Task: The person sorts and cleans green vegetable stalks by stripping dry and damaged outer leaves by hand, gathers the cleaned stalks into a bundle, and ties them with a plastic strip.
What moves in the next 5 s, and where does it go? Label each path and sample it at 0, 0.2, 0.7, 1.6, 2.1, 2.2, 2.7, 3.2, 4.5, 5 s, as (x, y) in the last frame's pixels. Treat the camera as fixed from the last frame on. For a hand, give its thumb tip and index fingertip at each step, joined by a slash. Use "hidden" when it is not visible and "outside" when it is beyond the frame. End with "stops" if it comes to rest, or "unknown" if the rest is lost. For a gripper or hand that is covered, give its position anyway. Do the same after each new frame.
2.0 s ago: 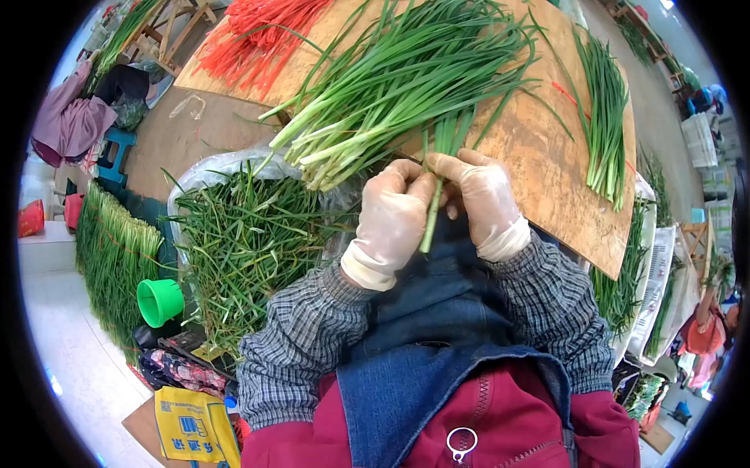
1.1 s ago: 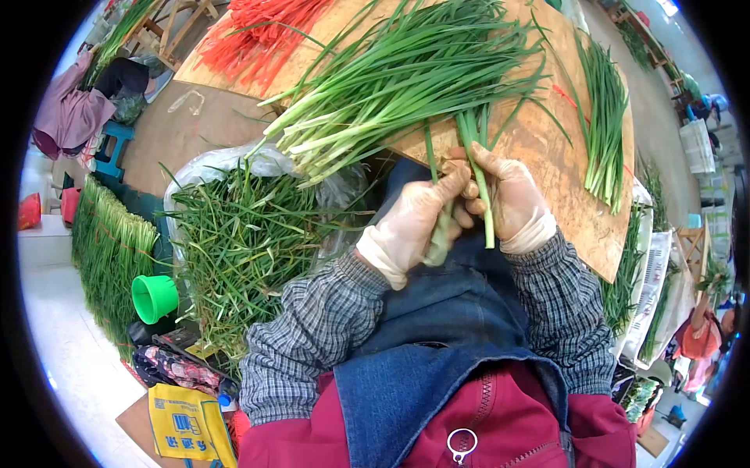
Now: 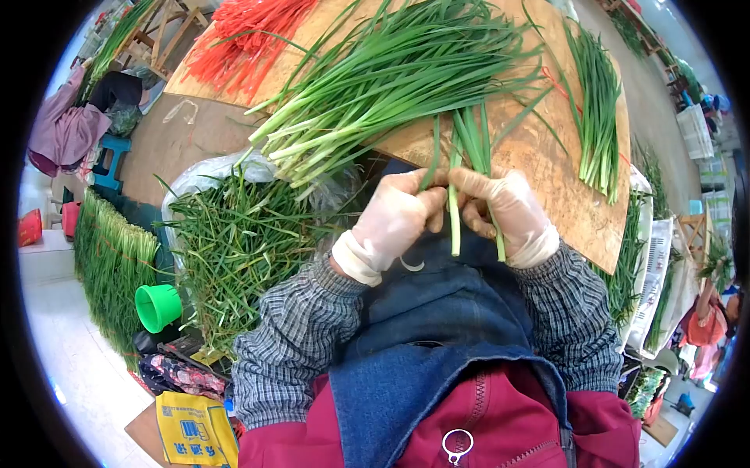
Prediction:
pile of untrimmed green stalks: (381, 84) (381, 84) (381, 84) (381, 84) (386, 65) (388, 73) (386, 86) stops
bunch of trimmed green stalks: (476, 146) (483, 151) (512, 139) (439, 131) (429, 125) (426, 129) (444, 127) (461, 133) (460, 117) (474, 119)
left hand: (450, 190)/(459, 189) (426, 174)/(431, 163) (370, 132)/(374, 121) (227, 286)/(231, 286) (323, 136)/(315, 119) (355, 150)/(349, 134) (422, 184)/(403, 174) (429, 159)/(421, 174) (425, 194)/(422, 189) (170, 281)/(176, 275)
right hand: (457, 173)/(452, 189) (466, 190)/(467, 199) (512, 173)/(505, 168) (418, 151)/(396, 156) (390, 142)/(382, 148) (386, 146)/(386, 149) (435, 173)/(428, 173) (456, 175)/(440, 180) (432, 144)/(429, 146) (465, 148)/(449, 147)

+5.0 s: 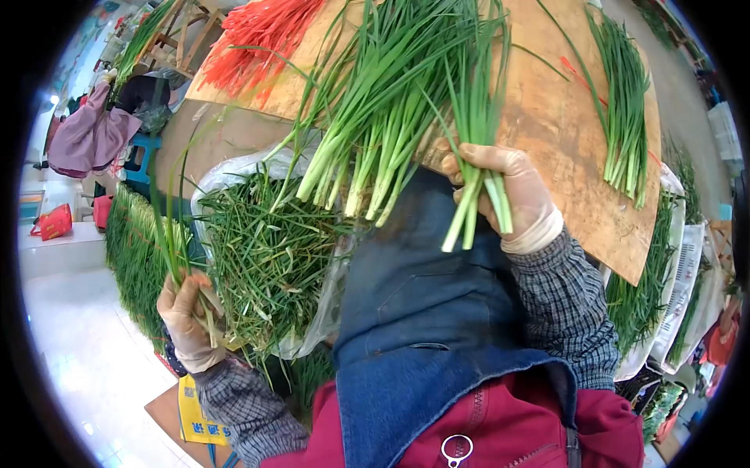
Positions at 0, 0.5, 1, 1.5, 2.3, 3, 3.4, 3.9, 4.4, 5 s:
pile of untrimmed green stalks: (384, 94) (384, 94) (384, 94) (384, 94) (353, 95) (346, 102) stops
bunch of trimmed green stalks: (477, 117) (461, 112) (451, 117) (456, 115) (452, 121) (434, 122) (446, 118) (449, 116) (432, 120) (425, 123)
left hand: (186, 276)/(193, 271) (401, 199)/(397, 183) (392, 174)/(393, 180) (271, 226)/(275, 225) (328, 163)/(334, 160) (394, 176)/(404, 193) (313, 193)/(332, 207) (373, 179)/(366, 180) (385, 183)/(388, 184) (402, 195)/(395, 192)
right hand: (468, 149)/(452, 148) (443, 152)/(441, 152) (424, 160)/(418, 165) (437, 153)/(430, 160) (437, 166)/(426, 172) (411, 171)/(409, 169) (429, 164)/(423, 165) (434, 160)/(420, 157) (401, 171)/(401, 165) (401, 169)/(401, 170)

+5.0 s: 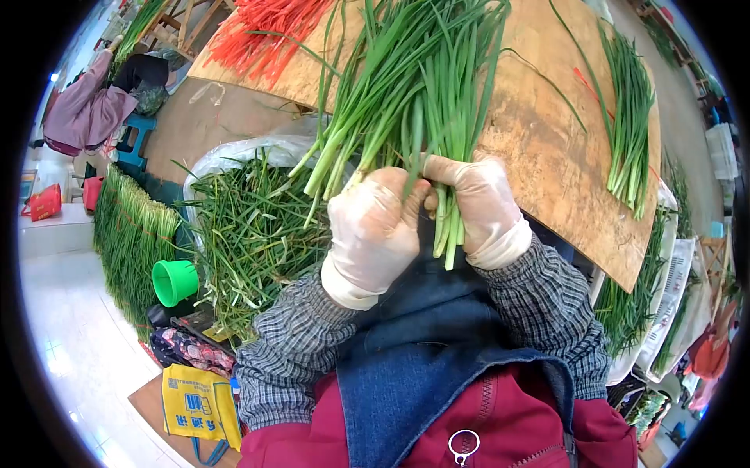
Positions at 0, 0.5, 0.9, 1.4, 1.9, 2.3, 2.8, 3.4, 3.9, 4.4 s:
bunch of trimmed green stalks: (451, 117) (472, 116) (465, 114) (474, 114) (464, 106) (456, 106) (463, 111) (491, 105) (493, 108) (456, 115)
left hand: (423, 188)/(417, 185) (310, 175)/(332, 192) (407, 172)/(409, 186) (235, 308)/(220, 308) (388, 137)/(372, 135) (355, 143)/(369, 156) (434, 165)/(435, 164) (212, 266)/(206, 258) (443, 181)/(442, 186) (415, 181)/(422, 184)
right hand: (423, 161)/(423, 162) (448, 158)/(437, 160) (440, 163)/(429, 167) (459, 156)/(442, 146) (440, 148)/(435, 140) (427, 146)/(425, 151) (440, 155)/(433, 157) (484, 142)/(465, 140) (486, 155)/(473, 156) (434, 165)/(433, 167)

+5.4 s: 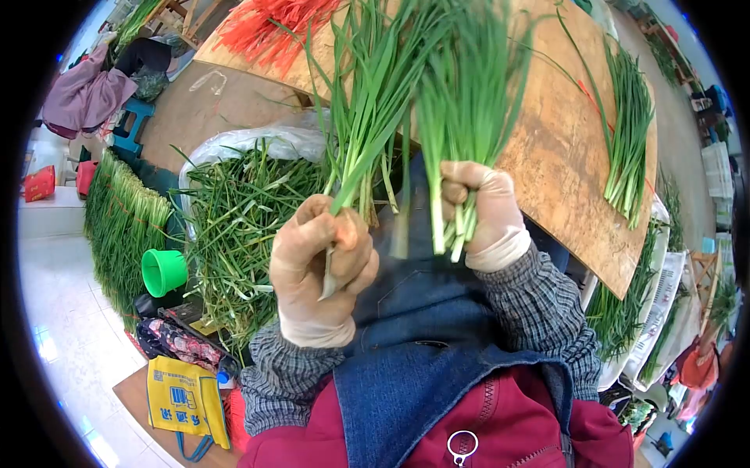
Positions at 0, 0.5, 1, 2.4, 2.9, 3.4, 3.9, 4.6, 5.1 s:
pile of untrimmed green stalks: (369, 94) (369, 94) (369, 94) (367, 98) (355, 120) stops
bunch of trimmed green stalks: (466, 117) (511, 115) (534, 124) (537, 136) stops
bunch of thin trimmed green stalks: hidden hidden hidden hidden (429, 121) (452, 130) (469, 132) (441, 127) (444, 129)
left hand: (330, 225)/(340, 228) (334, 205)/(347, 207) (401, 220)/(384, 200) (352, 203)/(342, 188) (408, 204)/(397, 203) (381, 179)/(393, 178) (256, 234)/(242, 228) (418, 202)/(410, 197) (420, 196)/(416, 181)
right hand: (445, 166)/(450, 171) (508, 149)/(505, 161) (560, 151)/(548, 163) (380, 145)/(390, 148) (422, 153)/(403, 150) (443, 149)/(415, 151) (463, 136)/(440, 137) (425, 155)/(411, 163) (419, 160)/(418, 154)

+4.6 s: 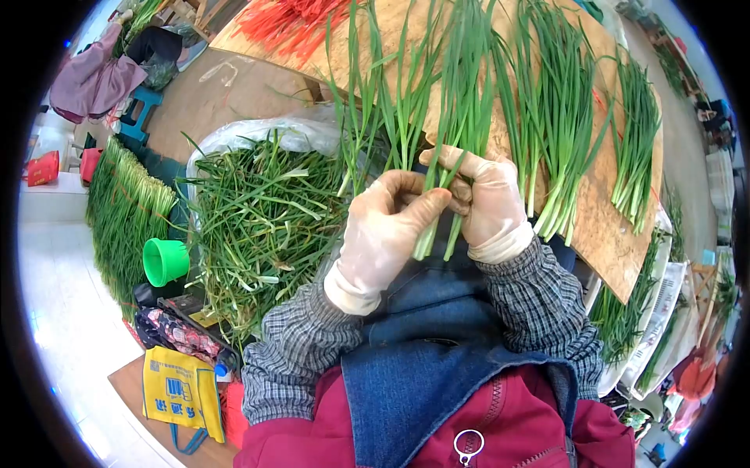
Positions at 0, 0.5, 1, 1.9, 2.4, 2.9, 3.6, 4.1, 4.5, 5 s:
bunch of thin trimmed green stalks: (464, 123) (466, 125) (494, 119) (465, 133) (504, 131) (463, 123) (489, 125) (484, 123) (474, 120) (446, 128)
left hand: (438, 195)/(429, 190) (441, 189)/(436, 174) (215, 240)/(232, 234) (414, 178)/(420, 177) (400, 193)/(387, 193) (432, 203)/(425, 194) (257, 212)/(273, 219) (388, 184)/(373, 187) (325, 223)/(308, 218) (405, 224)/(395, 210)
right hand: (448, 149)/(433, 156) (442, 154)/(440, 147) (479, 135)/(460, 126) (458, 153)/(425, 146) (492, 141)/(467, 139) (434, 152)/(443, 147) (477, 154)/(470, 151) (475, 147)/(459, 146) (451, 145)/(431, 149) (411, 179)/(415, 165)

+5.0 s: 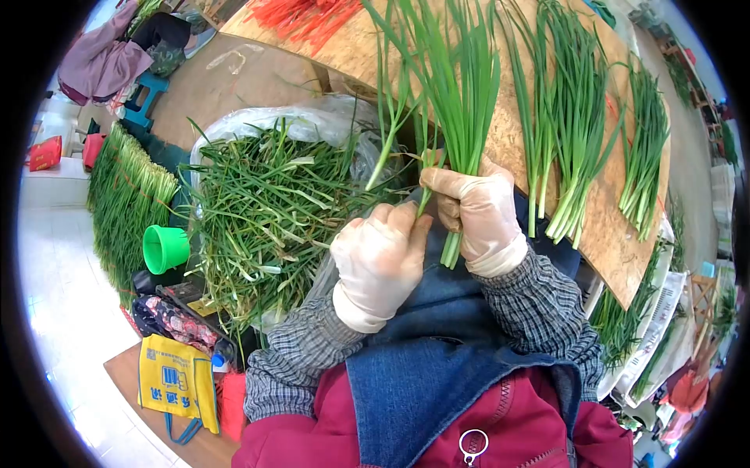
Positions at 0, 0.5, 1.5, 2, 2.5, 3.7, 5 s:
bunch of trimmed green stalks: (567, 131) (567, 131) (567, 131) (567, 131) (567, 131) (587, 145) (613, 149)
bunch of thin trimmed green stalks: (466, 123) (507, 121) (498, 126) (570, 114) (639, 153) (652, 163) (652, 163)
left hand: (418, 219)/(409, 204) (277, 197)/(289, 205) (371, 182)/(377, 192) (390, 199)/(395, 183) (539, 192)/(526, 207) (566, 190)/(554, 191) (523, 62)/(528, 50)
right hand: (427, 173)/(432, 159) (477, 151)/(476, 137) (466, 156)/(464, 155) (558, 143)/(536, 136) (624, 174)/(618, 173) (588, 175)/(587, 165) (622, 204)/(609, 210)

